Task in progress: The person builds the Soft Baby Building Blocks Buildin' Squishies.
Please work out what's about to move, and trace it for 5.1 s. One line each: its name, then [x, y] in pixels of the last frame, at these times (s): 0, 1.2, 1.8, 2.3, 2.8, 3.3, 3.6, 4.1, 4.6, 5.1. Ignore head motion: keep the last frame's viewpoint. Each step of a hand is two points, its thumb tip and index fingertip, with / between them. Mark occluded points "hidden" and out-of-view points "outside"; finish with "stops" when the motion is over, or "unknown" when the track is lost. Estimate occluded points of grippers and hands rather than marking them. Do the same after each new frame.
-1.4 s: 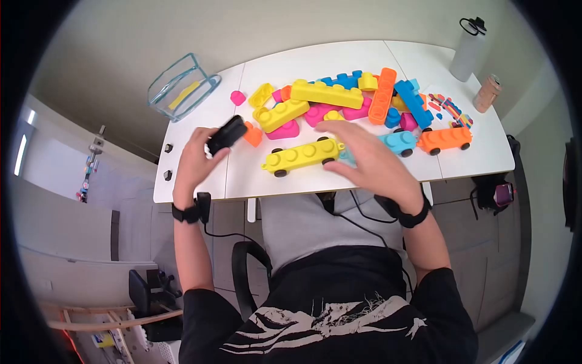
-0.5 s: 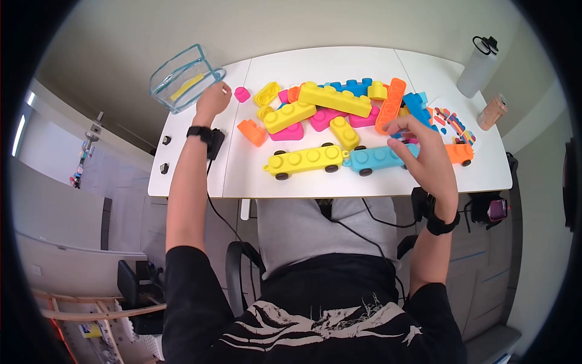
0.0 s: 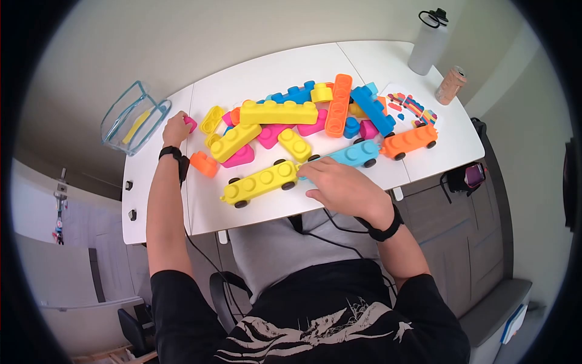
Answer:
small pink block: [189, 124] [230, 196] stops
yellow wheeled base: [260, 182] [260, 191] [264, 201] stops
long pink block: [276, 134] [276, 134] [276, 134] [275, 130] [242, 151] [262, 169] [263, 170] [264, 181] stops
left hand: [190, 123]/[186, 114] [232, 198]/[228, 181] [262, 155]/[261, 143] [263, 129]/[257, 121] [224, 142]/[220, 138] [239, 179]/[241, 165] [239, 180]/[243, 162] [241, 184]/[244, 168] [241, 187]/[241, 172] [205, 143]/[212, 127]
right hand: [311, 193]/[303, 173] [301, 196]/[288, 172] [301, 198]/[284, 173] [302, 196]/[289, 173] [303, 181]/[290, 148] [297, 170]/[285, 151] [296, 172]/[282, 150] [298, 179]/[283, 161] [297, 186]/[284, 166] [297, 188]/[284, 164]

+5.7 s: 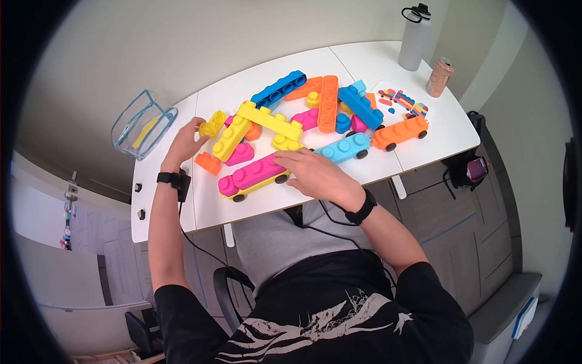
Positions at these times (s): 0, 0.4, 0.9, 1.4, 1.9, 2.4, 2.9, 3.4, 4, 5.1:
small yellow block: [207, 129] [205, 161] [235, 174] stops
light blue two-stud block: [359, 87] [359, 87] [359, 87] [359, 87] [359, 87] [346, 74] [331, 60] [247, 157] [254, 165] [271, 162]
left hand: [207, 137]/[205, 121] [215, 164]/[210, 145] [247, 181]/[237, 163] [246, 186]/[240, 164] [239, 185]/[233, 166] [238, 187]/[233, 166] [233, 180]/[224, 156] [239, 177]/[236, 146] [245, 180]/[243, 157] [220, 144]/[214, 128]

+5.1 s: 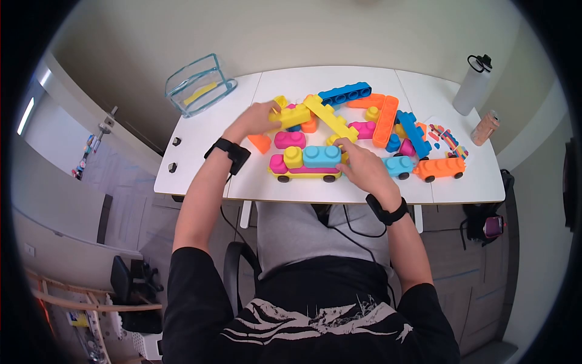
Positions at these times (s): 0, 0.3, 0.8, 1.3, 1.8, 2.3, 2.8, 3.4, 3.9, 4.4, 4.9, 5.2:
yellow three-stud block: [291, 116] [269, 115] [295, 123] stops
small orange block: [309, 125] [309, 125] [308, 124] [305, 119] [308, 144] [311, 150] [311, 150] [311, 150] [311, 150] [311, 150] hidden hidden
small orange block: hidden hidden hidden hidden hidden hidden [309, 101] [303, 104] [297, 101] [329, 139] [328, 149] [327, 147]
left hand: [278, 126]/[276, 110] [256, 127]/[256, 114] [303, 121]/[303, 112] [302, 116]/[303, 107] [303, 142]/[309, 127] [306, 134]/[311, 126] [302, 115]/[306, 101] [301, 114]/[302, 100] [294, 109]/[300, 91] [325, 146]/[333, 122] [324, 158]/[333, 138] [321, 155]/[330, 134]

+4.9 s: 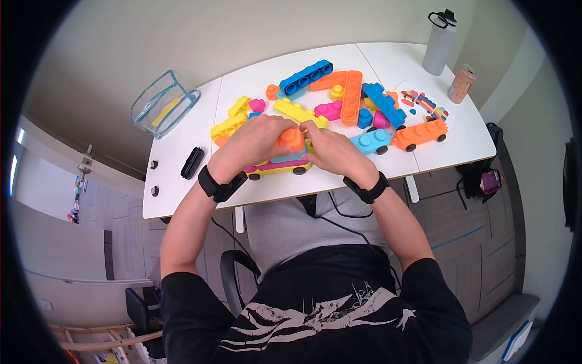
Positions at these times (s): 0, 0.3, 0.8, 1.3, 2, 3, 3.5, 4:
yellow wheeled base: [276, 170] [276, 170] [276, 170] [273, 172] [274, 175] [236, 178] [231, 179] [231, 179]
light blue wheeled base: [368, 142] [368, 142] [368, 142] [340, 153] [336, 156] [310, 167] stops
long pink block: [282, 165] [282, 165] [282, 165] [280, 166] [281, 169] [246, 171] [240, 173] [240, 173]
light blue two-stud block: [288, 157] [288, 157] [288, 157] [289, 157] [292, 161] [248, 164] [241, 165] [241, 165]
small orange block: [291, 140] [289, 139] [288, 141] [287, 143] [286, 147] [239, 154] stops
long orange block: [351, 97] [351, 97] [351, 97] [351, 97] [351, 97] [352, 97] [318, 90] [296, 133]
left hand: [288, 150]/[294, 127] [286, 148]/[291, 125] [286, 152]/[293, 129] [279, 160]/[288, 128] [278, 162]/[285, 136] [232, 170]/[239, 139] [235, 153]/[239, 112] [275, 146]/[277, 114]
right hand: [305, 153]/[304, 128] [304, 153]/[302, 129] [302, 154]/[302, 129] [358, 151]/[351, 137] [353, 147]/[348, 137] [351, 135]/[351, 127] [330, 123]/[327, 121] [334, 130]/[333, 120]

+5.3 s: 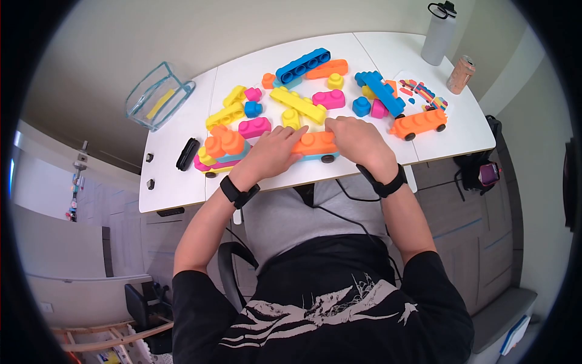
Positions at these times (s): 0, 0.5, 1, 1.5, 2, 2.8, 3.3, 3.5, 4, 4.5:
yellow three-stud block: [225, 116] [225, 116] [225, 116] [225, 116] [225, 116] [225, 116] [223, 107] [233, 89] [314, 116] [315, 126]
small blue block: [253, 109] [253, 109] [253, 111] [267, 114] [267, 142] [281, 147] stops
left hand: [299, 154]/[305, 127] [253, 98]/[254, 91] [249, 115]/[252, 99] [265, 119]/[272, 99] [260, 145]/[268, 129] [215, 115]/[215, 104] [217, 115]/[216, 100] [224, 104]/[220, 85] [308, 133]/[306, 102] [284, 152]/[289, 120]
right hand: [340, 133]/[336, 128] [334, 143]/[326, 135] [336, 145]/[326, 135] [345, 141]/[329, 133] [343, 138]/[327, 134] [353, 139]/[336, 130] [354, 141]/[336, 129] [350, 140]/[335, 126] [332, 124]/[328, 97] [342, 135]/[335, 114]

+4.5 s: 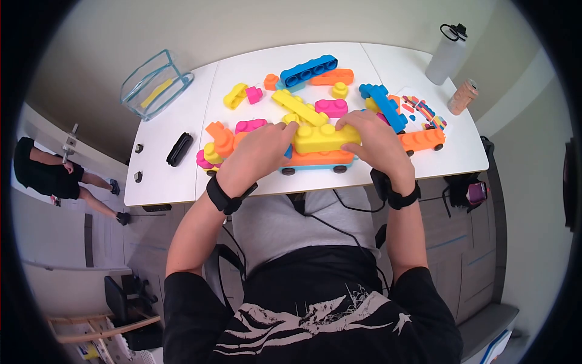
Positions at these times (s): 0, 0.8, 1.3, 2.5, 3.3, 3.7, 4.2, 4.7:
yellow three-stud block: [326, 137] [327, 143] [314, 145] [293, 154] stops
pink two-stud block: [331, 108] [331, 108] [331, 108] [340, 105] [277, 136] [272, 140] [275, 142] [285, 139]
left hand: [285, 158]/[292, 126] [303, 154]/[298, 132] [287, 155]/[285, 134] [224, 139]/[214, 104] [229, 149]/[223, 117] [232, 147]/[229, 121] [240, 146]/[239, 128] [230, 139]/[227, 114]
right hand: [346, 147]/[342, 126] [344, 155]/[335, 132] [344, 149]/[340, 130] [353, 108]/[355, 96] [296, 136]/[291, 120] [292, 138]/[269, 121] [300, 138]/[277, 125] [310, 143]/[302, 117]

